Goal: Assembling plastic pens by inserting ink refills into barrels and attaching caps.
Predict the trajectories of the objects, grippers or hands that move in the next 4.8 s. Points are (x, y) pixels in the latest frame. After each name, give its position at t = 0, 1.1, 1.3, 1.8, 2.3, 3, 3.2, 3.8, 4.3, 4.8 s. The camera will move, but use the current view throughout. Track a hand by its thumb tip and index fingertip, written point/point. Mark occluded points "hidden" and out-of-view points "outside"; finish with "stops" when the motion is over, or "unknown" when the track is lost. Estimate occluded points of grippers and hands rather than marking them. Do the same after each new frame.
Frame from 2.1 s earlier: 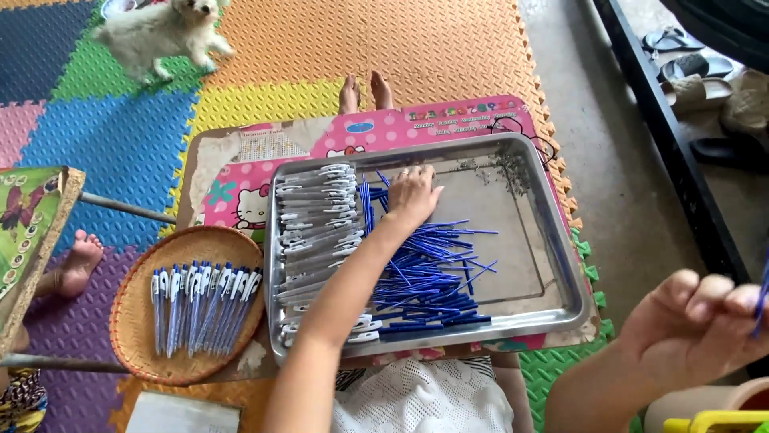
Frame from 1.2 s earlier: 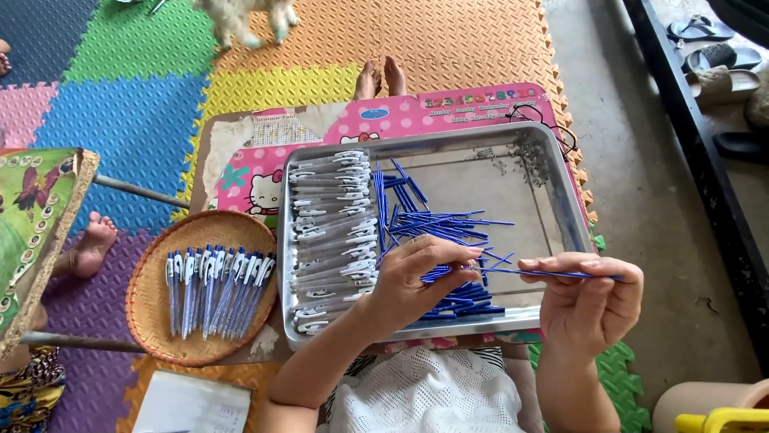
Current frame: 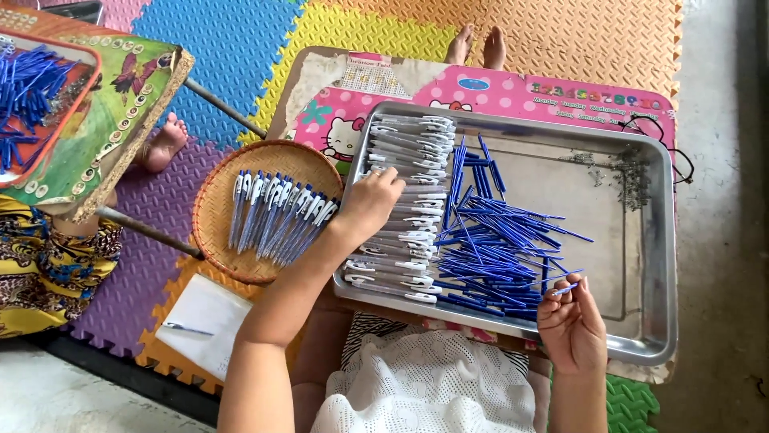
blue ink refill: (565, 289) (527, 284) (531, 286) hidden hidden hidden hidden hidden hidden hidden
clear pen barrel with white clip: (402, 184) (430, 267) (460, 302) (462, 310) (443, 286) (455, 292) (455, 288) (467, 264) (498, 300) (503, 304)
blue pen plunger cap: hidden hidden hidden hidden hidden (535, 278) (541, 268) (514, 293) (565, 275) (561, 276)
left hand: (385, 197)/(397, 189) (445, 274)/(439, 267) (473, 308)/(465, 289) (466, 321)/(473, 317) (451, 307)/(465, 300) (463, 312)/(480, 306) (464, 309)/(479, 304) (490, 285)/(496, 277) (494, 312)/(516, 292) (496, 317)/(518, 299)
right hand: (582, 283)/(574, 280) (557, 296)/(540, 285) (533, 291)/(516, 284) (489, 308)/(479, 286) (505, 297)/(507, 272) (520, 275)/(516, 267) (553, 267)/(535, 256) (514, 302)/(511, 285) (587, 276)/(574, 267) (564, 272)/(563, 265)

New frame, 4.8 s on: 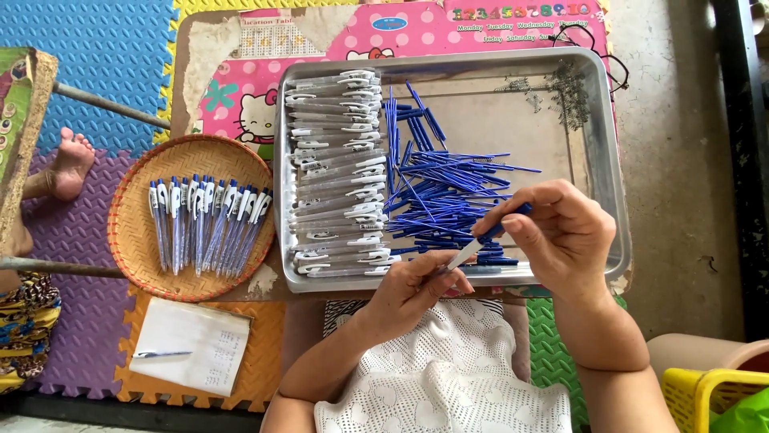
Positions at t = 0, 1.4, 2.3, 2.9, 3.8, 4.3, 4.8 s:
clear pen barrel with white clip: (457, 261) (453, 254) (453, 260) (455, 257) (454, 237) hidden hidden
left hand: (451, 276)/(471, 252) (451, 281)/(472, 271) (451, 284)/(473, 273) (452, 281)/(475, 273) (451, 254)/(463, 226) unknown
right hand: (505, 220)/(505, 211) (468, 207)/(458, 211) (471, 218)/(455, 225) (474, 213)/(454, 214) (438, 249)/(456, 194) unknown

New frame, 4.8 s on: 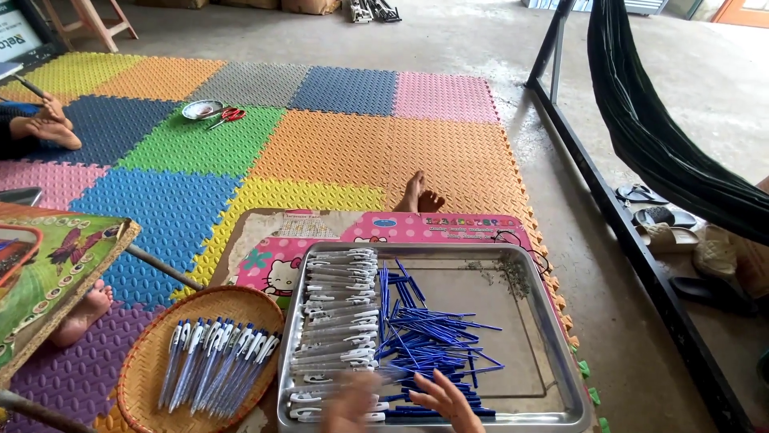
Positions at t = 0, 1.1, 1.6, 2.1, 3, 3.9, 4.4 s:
clear pen barrel with white clip: hidden (195, 363) (187, 360) (188, 380) stops
left hand: (307, 373)/(328, 357) (198, 376)/(185, 362) (191, 370)/(172, 355) (403, 282)/(411, 276) (437, 308)/(433, 309) (445, 314)/(446, 306) (461, 291)/(458, 277)

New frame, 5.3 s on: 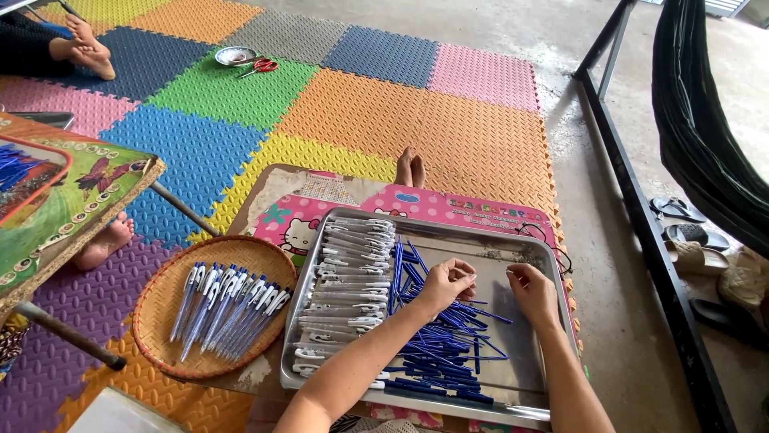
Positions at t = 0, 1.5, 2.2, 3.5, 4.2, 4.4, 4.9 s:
blue ink refill: hidden hidden hidden (534, 361) (520, 375) (509, 379) (461, 384)
left hand: (473, 276)/(472, 270) (379, 351)/(376, 344) (393, 366)/(391, 361) (65, 21)/(52, 26) (220, 72)/(219, 63) (391, 346)/(388, 347) (402, 358)/(405, 358)
right hand: (507, 274)/(508, 266) (455, 298)/(453, 291) (424, 274)/(424, 267) (530, 363)/(526, 357) (523, 373)/(514, 370) (476, 373)/(478, 367) (436, 383)/(434, 378)

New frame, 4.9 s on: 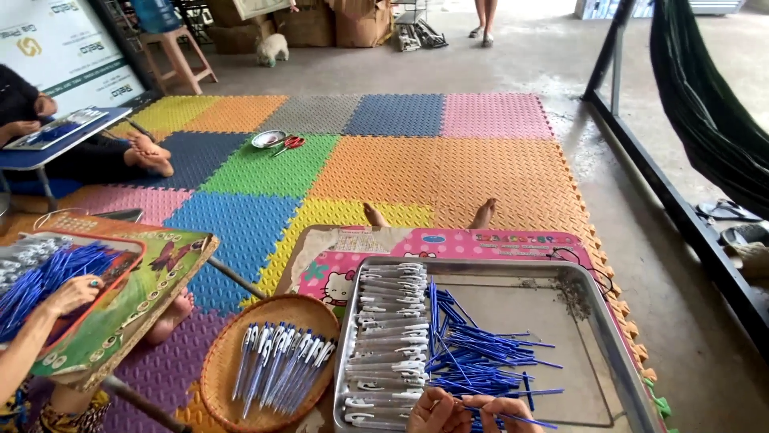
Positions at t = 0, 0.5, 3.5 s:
left hand: (447, 396)/(451, 396) (463, 400)/(454, 396) outside/(464, 407)
right hand: (484, 418)/(482, 413) (476, 409)/(468, 405) (488, 416)/(486, 401)

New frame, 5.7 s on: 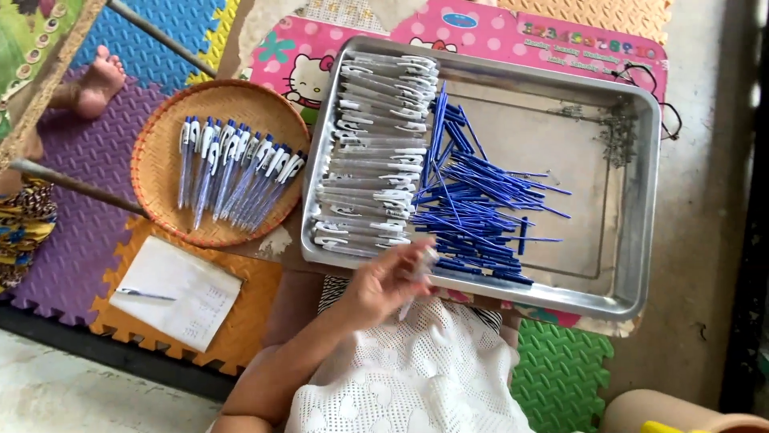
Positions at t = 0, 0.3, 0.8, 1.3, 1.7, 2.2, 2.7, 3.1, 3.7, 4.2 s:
clear pen barrel with white clip: (415, 280) (376, 252) (398, 270) (400, 272) (399, 269) (397, 269) (398, 269) (428, 261) (459, 277) (460, 282)
blue pen plunger cap: hidden hidden hidden hidden hidden hidden hidden (523, 250) (510, 241) (543, 245)
left hand: (424, 289)/(431, 244) (381, 240)/(369, 191) (404, 275)/(413, 236) (406, 275)/(417, 237) (403, 275)/(415, 236) (401, 273)/(413, 236) (401, 274)/(414, 236) (429, 262)/(444, 228) (468, 288)/(483, 254) (472, 295)/(488, 265)

